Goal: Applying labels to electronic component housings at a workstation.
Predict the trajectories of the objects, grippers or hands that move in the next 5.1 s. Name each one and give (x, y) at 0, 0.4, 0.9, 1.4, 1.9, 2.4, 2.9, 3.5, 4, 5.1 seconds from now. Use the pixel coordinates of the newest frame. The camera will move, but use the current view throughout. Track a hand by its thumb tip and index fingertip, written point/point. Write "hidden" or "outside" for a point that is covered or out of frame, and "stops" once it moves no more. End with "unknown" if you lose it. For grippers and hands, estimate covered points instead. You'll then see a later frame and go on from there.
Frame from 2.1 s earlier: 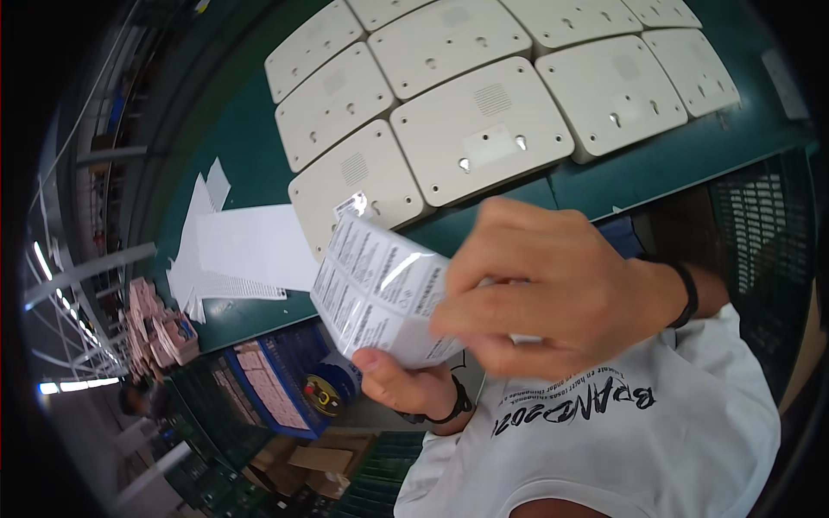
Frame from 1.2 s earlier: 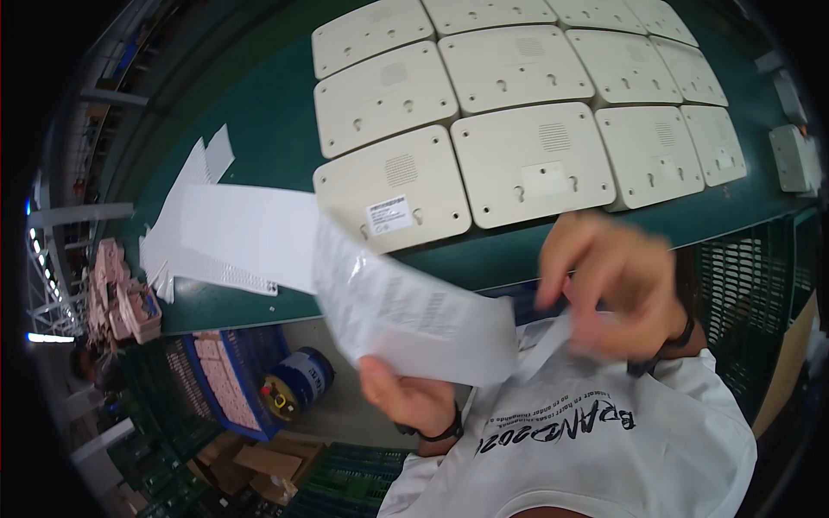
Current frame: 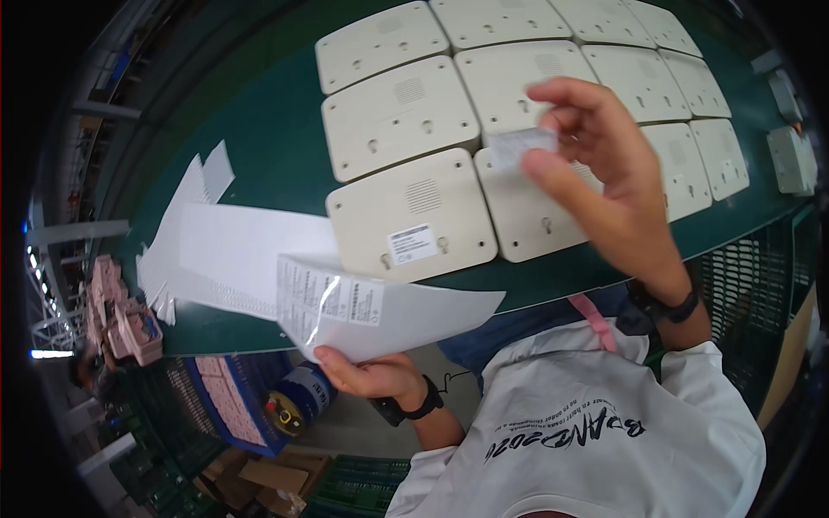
label backing sheet: (376, 315) (376, 315) (375, 315) (375, 315) (375, 316) (374, 315) (374, 315) (372, 312) (458, 321) (534, 281)
small printed label: (521, 146) (573, 211) (570, 211) (570, 211) (570, 210) (569, 210) (570, 210) (566, 212) (573, 208) (574, 209)
right hand: (529, 175)/(529, 99) (577, 201)/(573, 164) (572, 208)/(578, 177) (570, 209)/(576, 180) (572, 209)/(577, 180) (571, 211)/(575, 184) (568, 210)/(574, 186) (572, 198)/(583, 167) (586, 209)/(588, 188) (606, 288)/(623, 267)

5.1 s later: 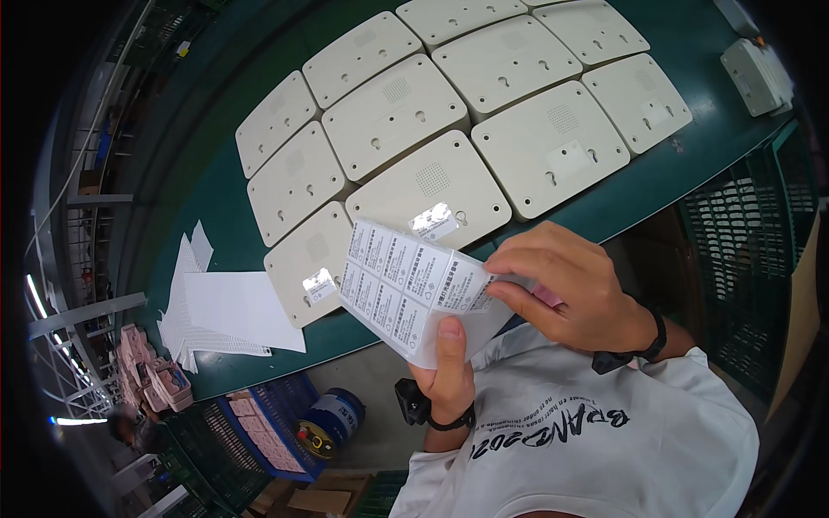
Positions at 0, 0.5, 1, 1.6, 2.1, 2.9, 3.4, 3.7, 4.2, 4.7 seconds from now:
label backing sheet: (427, 295) (424, 283) (411, 301) (408, 299) (407, 300) (404, 301) (410, 300) (458, 277) (492, 264) (475, 268)
small printed label: (466, 285) (459, 276) (564, 287) (566, 164) stops
small printed label: hidden hidden hidden hidden hidden hidden hidden hidden (526, 274) (678, 167)
left hand: (443, 325)/(418, 277) (439, 309)/(419, 265) (403, 318)/(387, 276) (386, 312)/(364, 279) unknown
right hand: (500, 289)/(501, 267) (503, 277)/(502, 258) (574, 269)/(574, 266) (570, 160)/(571, 128) unknown

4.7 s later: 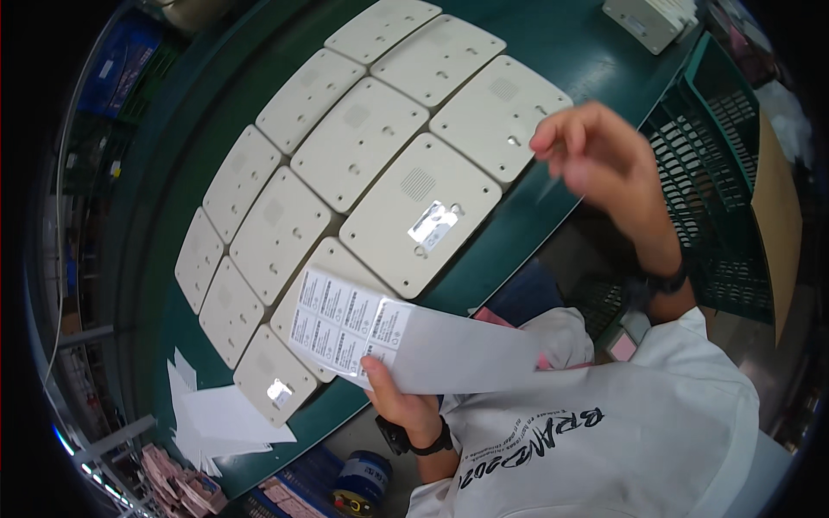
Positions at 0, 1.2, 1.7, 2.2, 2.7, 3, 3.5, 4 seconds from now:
label backing sheet: (399, 339) (392, 342) (391, 342) (391, 343) (391, 343) (390, 343) (392, 343) (465, 256)
small printed label: (549, 185) (516, 124) stops
left hand: (360, 362)/(361, 316) (350, 362)/(349, 321) (350, 364)/(346, 322) (350, 364)/(348, 321) (349, 363)/(348, 321) (349, 363)/(346, 321) (350, 361)/(348, 320) (525, 306)/(506, 249)
right hand: (567, 173)/(567, 148) (516, 118)/(506, 91) (515, 119)/(506, 92) (516, 117)/(506, 93) (514, 118)/(507, 97) stops

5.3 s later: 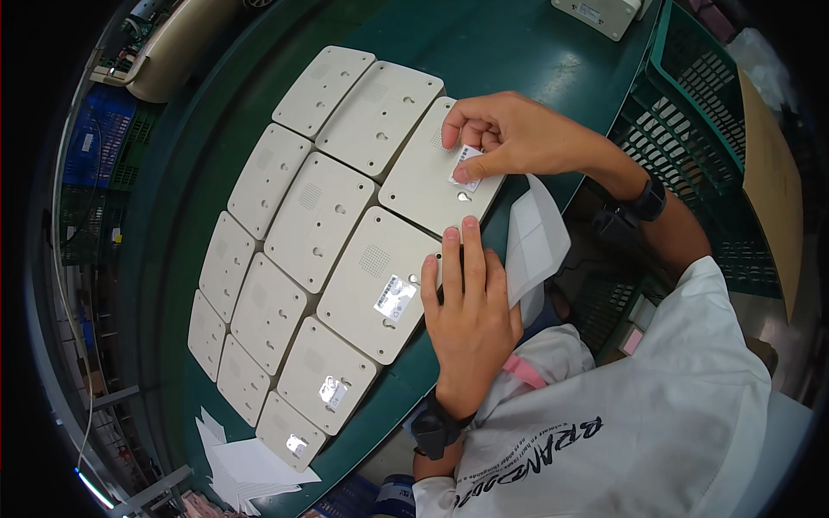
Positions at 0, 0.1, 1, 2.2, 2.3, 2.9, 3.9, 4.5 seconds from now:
label backing sheet: (534, 243) (543, 238) (546, 240) hidden hidden (546, 240) (535, 228) (393, 374)
right hand: (461, 180)/(456, 150) (460, 182)/(455, 150) (461, 183)/(456, 153) (461, 183)/(456, 153) (462, 183)/(457, 153) (468, 185)/(455, 151) (467, 154)/(479, 130) (487, 137)/(479, 126)

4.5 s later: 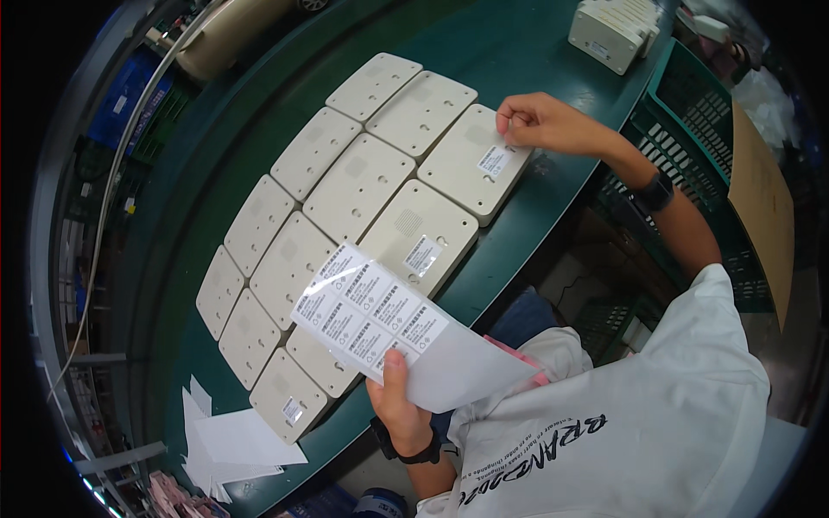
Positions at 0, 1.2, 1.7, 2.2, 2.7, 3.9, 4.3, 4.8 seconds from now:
label backing sheet: (408, 337) (565, 242) (565, 243) (573, 257) (572, 246) (572, 229) stops
left hand: (389, 356)/(383, 316) (506, 278)/(517, 244) (503, 256)/(505, 253) (514, 265)/(514, 266) (507, 261)/(509, 261) (512, 261)/(509, 255) stops
right hand: (508, 141)/(503, 132) (517, 175)/(504, 118) (519, 173)/(490, 123) (537, 181)/(522, 166) (539, 173)/(527, 161) (526, 164)/(517, 151) (534, 176)/(524, 165) (536, 172)/(527, 161)

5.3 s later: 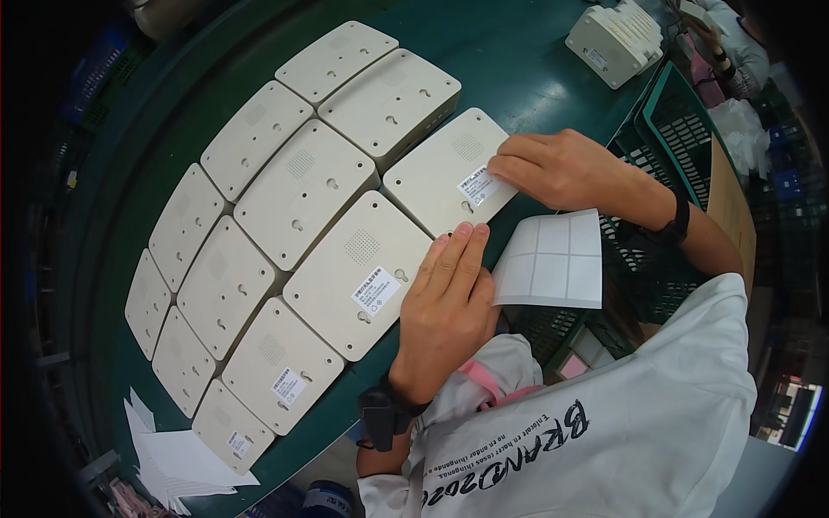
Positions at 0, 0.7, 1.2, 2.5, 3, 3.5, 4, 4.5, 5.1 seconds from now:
label backing sheet: (552, 262) (553, 260) (552, 254) (554, 244) (554, 245) (553, 242) (552, 239) (552, 240) (539, 245)
right hand: (516, 181)/(505, 167) (520, 184)/(510, 173) (509, 180)/(515, 169) (507, 173)/(501, 161) (509, 180)/(500, 171) (503, 174)/(500, 163) (500, 169)/(499, 160) (503, 171)/(503, 167) (481, 165)/(488, 145)

